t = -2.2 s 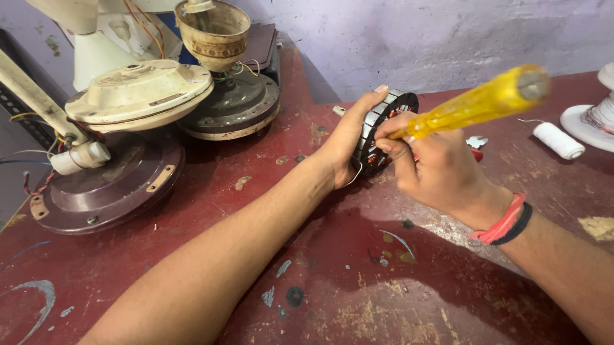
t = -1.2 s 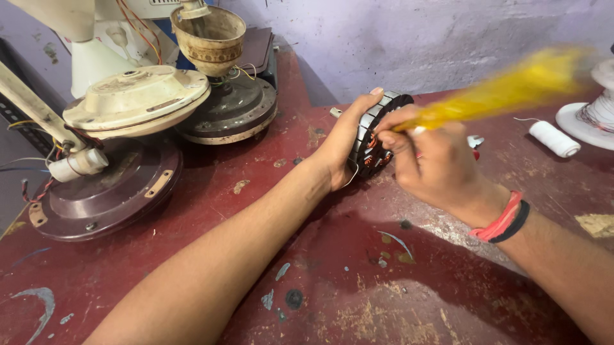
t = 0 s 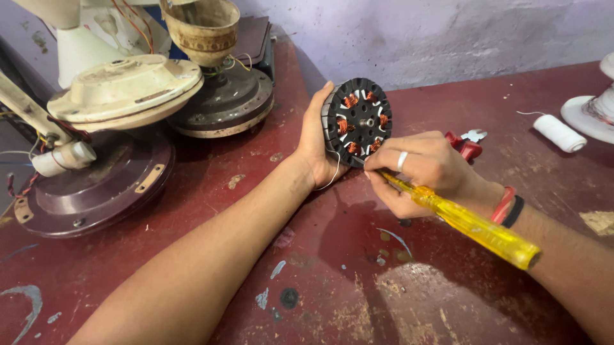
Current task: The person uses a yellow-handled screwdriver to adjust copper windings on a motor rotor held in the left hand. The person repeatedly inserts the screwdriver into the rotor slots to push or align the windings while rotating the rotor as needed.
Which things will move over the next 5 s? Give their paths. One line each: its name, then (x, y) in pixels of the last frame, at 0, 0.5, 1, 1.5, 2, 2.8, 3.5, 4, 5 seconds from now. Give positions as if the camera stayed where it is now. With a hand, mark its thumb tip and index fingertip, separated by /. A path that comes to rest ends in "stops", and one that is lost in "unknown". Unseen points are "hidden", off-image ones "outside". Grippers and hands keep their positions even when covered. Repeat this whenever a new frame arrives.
black motor rotor with copper windings: (358, 123) (360, 121) (362, 119) (360, 121) (360, 121) (359, 121) (360, 120) (360, 123) (345, 114)
yellow-handled screwdriver: (425, 197) (397, 226) (406, 192) (417, 182) (362, 224) (404, 185) (394, 196) (468, 168) (442, 194)
left hand: (327, 83)/(369, 98) (330, 82)/(367, 100) (333, 80)/(372, 98) (331, 82)/(373, 98) (331, 82)/(368, 101) (330, 81)/(370, 100) (331, 82)/(370, 100) (326, 83)/(371, 100) (305, 85)/(350, 92)
right hand: (372, 174)/(374, 167) (373, 211)/(369, 195) (370, 179)/(365, 172) (370, 170)/(371, 161) (361, 185)/(371, 184) (360, 161)/(375, 169) (358, 168)/(373, 173) (395, 132)/(396, 131) (382, 153)/(389, 149)

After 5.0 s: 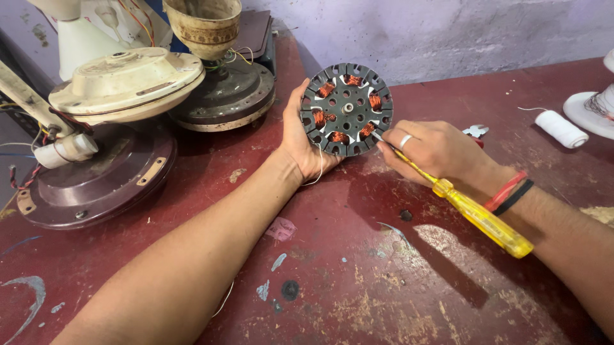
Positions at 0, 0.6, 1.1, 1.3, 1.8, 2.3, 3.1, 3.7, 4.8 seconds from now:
black motor rotor with copper windings: (346, 108) (366, 129) (368, 133) (365, 129) (374, 129) stops
yellow-handled screwdriver: (443, 189) (467, 130) (480, 104) (537, 90) (461, 120) (481, 112) (533, 38) (508, 31) (505, 33)
left hand: (306, 79)/(352, 86) (336, 86)/(374, 100) (356, 111)/(375, 117) (352, 111)/(373, 116) (355, 101)/(379, 107) (346, 81)/(380, 100) (346, 86)/(385, 104) stops
right hand: (383, 147)/(390, 143) (404, 131)/(400, 139) (419, 95)/(414, 129) (492, 50)/(457, 97) (406, 100)/(413, 91) (426, 89)/(428, 71) (444, 70)/(433, 88) (435, 78)/(421, 88) (426, 85)/(417, 94)

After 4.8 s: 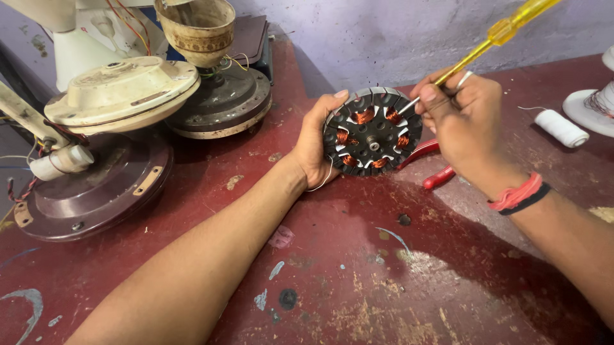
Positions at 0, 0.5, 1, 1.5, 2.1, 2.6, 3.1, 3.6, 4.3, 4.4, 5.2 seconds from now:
yellow-handled screwdriver: (501, 33) (502, 46) (499, 47) (482, 33) (498, 59) (496, 49) (486, 37) (495, 46) (584, 35) (553, 51) (471, 39)
left hand: (341, 91)/(379, 108) (336, 91)/(374, 106) (337, 93)/(371, 107) (340, 94)/(375, 109) (337, 91)/(371, 107) (340, 94)/(374, 106) (346, 94)/(373, 112) (340, 92)/(372, 108) (338, 92)/(370, 105) (339, 90)/(373, 104) (364, 92)/(387, 108)
right hand: (423, 86)/(414, 95) (426, 85)/(416, 98) (419, 95)/(414, 103) (414, 96)/(409, 102) (420, 93)/(418, 101) (420, 91)/(420, 95) (429, 73)/(430, 91) (437, 67)/(433, 88) (526, 32)/(495, 53) (488, 56)/(466, 70) (409, 78)/(405, 82)

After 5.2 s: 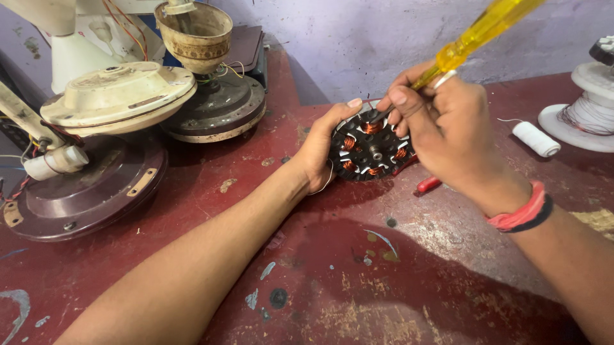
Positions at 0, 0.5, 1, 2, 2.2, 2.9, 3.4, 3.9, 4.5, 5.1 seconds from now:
black motor rotor with copper windings: (372, 144) (378, 146) (378, 146) (362, 155) (376, 145) (368, 142) stops
yellow-handled screwdriver: (451, 57) (424, 42) (444, 39) (365, 80) (494, 24) (508, 51) (507, 51) (503, 50) (508, 50) (506, 54)
left hand: (354, 102)/(375, 117) (365, 106)/(385, 121) (361, 107)/(381, 122) (363, 117)/(381, 124) (354, 106)/(373, 123) (338, 103)/(362, 117) stops
right hand: (395, 90)/(391, 93) (387, 99)/(387, 92) (395, 93)/(392, 89) (372, 112)/(372, 112) (437, 59)/(426, 75) (448, 73)/(442, 81) (444, 73)/(441, 81) (430, 78)/(432, 83) (448, 75)/(445, 82) (446, 77)/(442, 84)

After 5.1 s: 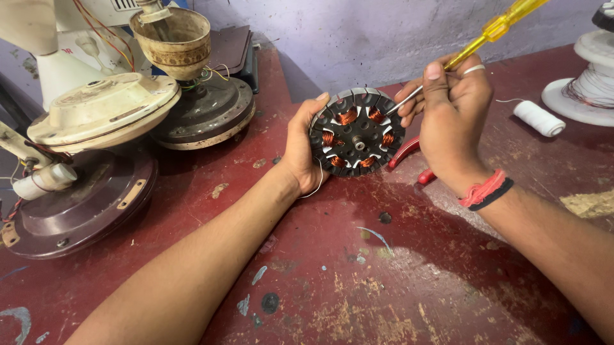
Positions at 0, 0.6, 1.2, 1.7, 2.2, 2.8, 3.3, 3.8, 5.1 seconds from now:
yellow-handled screwdriver: (496, 29) (498, 35) (497, 32) (491, 30) (493, 33) (474, 26) (463, 26) (466, 28) (529, 21)
left hand: (322, 95)/(354, 109) (323, 95)/(357, 106) (323, 94)/(357, 106) (321, 96)/(356, 108) (324, 95)/(354, 107) (325, 95)/(353, 110) (331, 94)/(360, 107) (332, 94)/(357, 107) (335, 92)/(365, 100)
right hand: (435, 60)/(432, 68) (438, 62)/(437, 68) (435, 63)/(436, 69) (425, 64)/(427, 75) (427, 63)/(429, 73) (415, 65)/(410, 79) (408, 72)/(405, 82) (411, 72)/(410, 86) (456, 51)/(452, 61)

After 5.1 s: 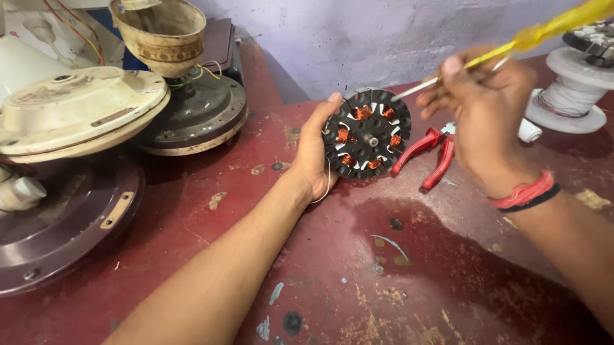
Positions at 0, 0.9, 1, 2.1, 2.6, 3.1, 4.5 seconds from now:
yellow-handled screwdriver: (526, 39) (473, 110) (474, 108) (508, 77) (401, 20) (374, 24) outside
left hand: (336, 96)/(363, 104) (323, 96)/(351, 107) (322, 95)/(351, 107) (326, 92)/(358, 105) (330, 93)/(366, 105) (329, 93)/(362, 104) (334, 94)/(369, 106)
right hand: (457, 62)/(452, 72) (426, 117)/(421, 122) (424, 118)/(420, 122) (445, 89)/(443, 92) (381, 53)/(380, 46) (358, 59)/(360, 59) (398, 36)/(392, 53)

